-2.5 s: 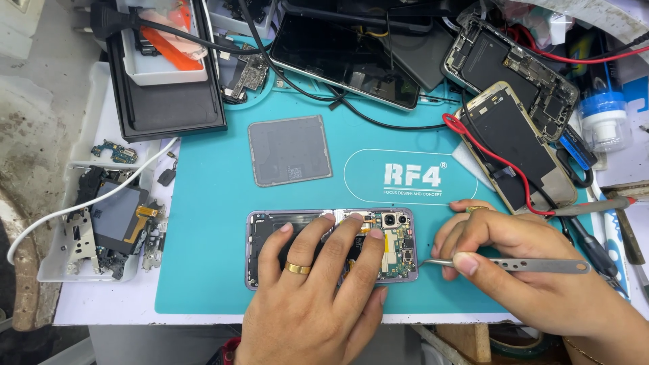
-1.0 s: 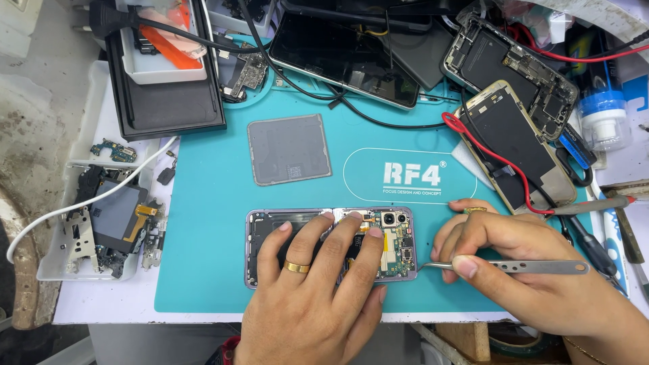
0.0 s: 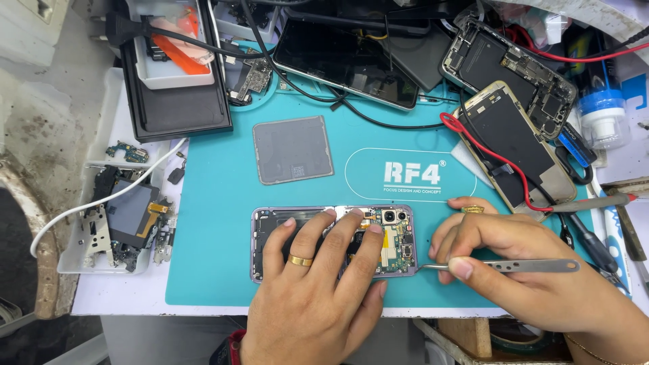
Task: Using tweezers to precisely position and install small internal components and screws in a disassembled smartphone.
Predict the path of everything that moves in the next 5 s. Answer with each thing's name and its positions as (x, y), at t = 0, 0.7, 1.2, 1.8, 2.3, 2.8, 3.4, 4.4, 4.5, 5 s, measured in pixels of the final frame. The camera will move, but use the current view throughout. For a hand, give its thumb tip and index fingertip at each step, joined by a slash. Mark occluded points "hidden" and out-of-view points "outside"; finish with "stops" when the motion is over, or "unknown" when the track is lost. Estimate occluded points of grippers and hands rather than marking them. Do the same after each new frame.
curved metal tweezers: (500, 266) (543, 247) (505, 269) (503, 270) (514, 255) (501, 268) (500, 268) (504, 269) (503, 270) (499, 267)
left hand: (383, 279)/(376, 229) (426, 314)/(427, 279) (397, 310)/(394, 290) (394, 303)/(393, 284) (409, 289)/(412, 293) (346, 268)/(337, 254) (349, 266)/(342, 246) stops
right hand: (451, 262)/(455, 278) (495, 236)/(493, 247) (456, 266)/(460, 270) (453, 272)/(460, 276) (467, 253)/(467, 263) (451, 267)/(453, 273) (454, 265)/(454, 273) (454, 261)/(455, 277) (453, 268)/(457, 277) (454, 263)/(450, 271)

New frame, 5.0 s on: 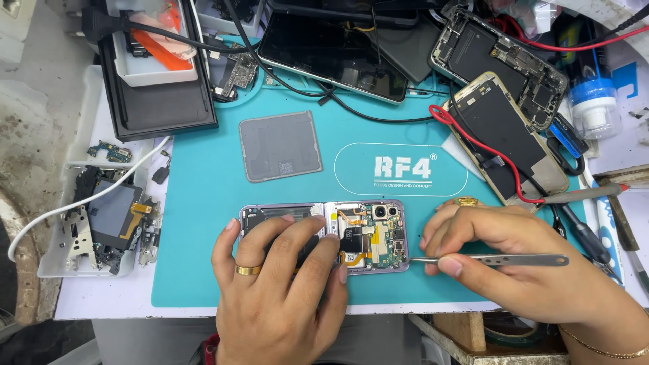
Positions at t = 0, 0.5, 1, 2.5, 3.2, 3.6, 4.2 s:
curved metal tweezers: (489, 261) (489, 262) (494, 260) (505, 242) (502, 253) (491, 263) (491, 266)
left hand: (341, 263)/(335, 243) (342, 263)/(334, 243) (339, 263)/(334, 245) (411, 304)/(411, 278) (415, 318)/(411, 306) (337, 274)/(318, 213) (338, 283)/(318, 208)
right hand: (444, 257)/(441, 265) (444, 260)/(439, 266) (451, 264)/(447, 268) (461, 237)/(462, 247) (456, 252)/(455, 258) (446, 267)/(446, 266) (450, 277)/(442, 270)

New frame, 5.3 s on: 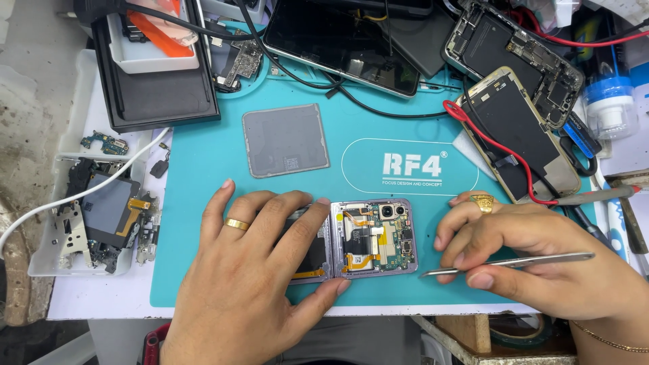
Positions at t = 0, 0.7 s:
right hand: (474, 276)/(467, 273) (459, 274)/(449, 267)

